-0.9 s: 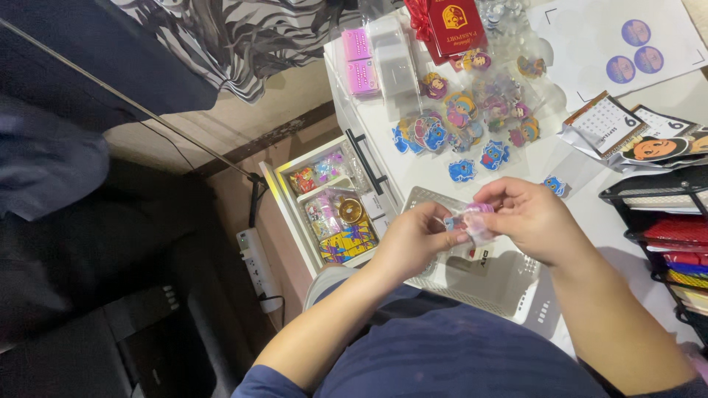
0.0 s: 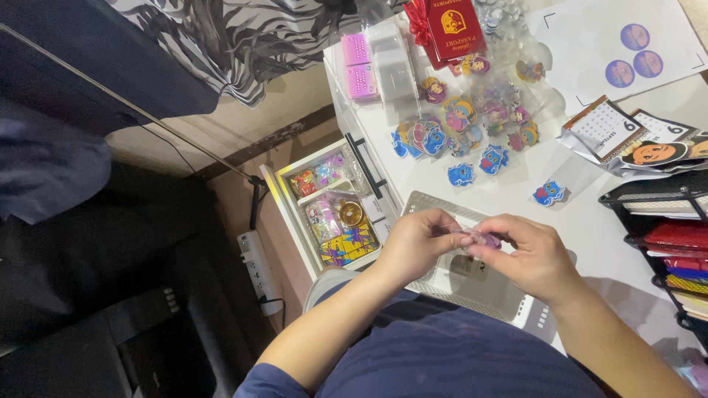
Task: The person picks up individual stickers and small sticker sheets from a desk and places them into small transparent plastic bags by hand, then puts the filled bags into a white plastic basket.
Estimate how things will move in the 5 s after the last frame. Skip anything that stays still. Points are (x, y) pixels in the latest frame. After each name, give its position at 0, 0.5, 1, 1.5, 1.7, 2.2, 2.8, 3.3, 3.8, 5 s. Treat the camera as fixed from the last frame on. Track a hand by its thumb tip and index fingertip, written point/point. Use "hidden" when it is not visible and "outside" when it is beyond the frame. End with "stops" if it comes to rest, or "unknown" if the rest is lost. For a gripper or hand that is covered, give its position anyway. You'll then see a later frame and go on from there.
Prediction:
small clear plastic bag with purple sticker: (481, 240) (483, 254) (490, 266) (472, 247) (473, 242) (449, 227) (425, 256) (419, 266) (438, 245) (441, 230)
left hand: (471, 250)/(458, 241) (467, 275)/(474, 255) (467, 276)/(467, 275) (467, 267)/(464, 262) (466, 261)/(470, 254) (433, 245)/(434, 230) (404, 255)/(407, 254) (397, 256)/(395, 257) (407, 246)/(415, 240) (424, 250)/(431, 237)
right hand: (474, 259)/(478, 237) (502, 259)/(513, 248) (506, 268)/(513, 253) (487, 253)/(490, 248) (487, 245)/(480, 237) (462, 238)/(462, 221) (441, 264)/(429, 257) (435, 273)/(435, 266) (448, 293)/(443, 287) (458, 238)/(482, 198)

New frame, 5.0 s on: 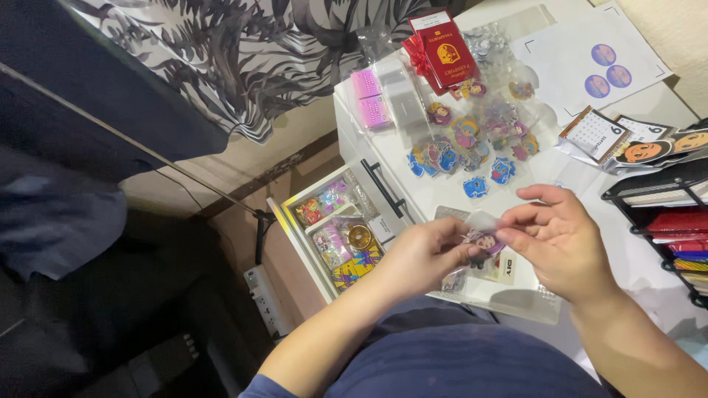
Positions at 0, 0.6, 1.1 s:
left hand: (479, 257)/(481, 244) (463, 246)/(455, 202) (384, 249)/(385, 235)
right hand: (505, 243)/(522, 204) (489, 256)/(491, 214) (505, 232)/(504, 205)

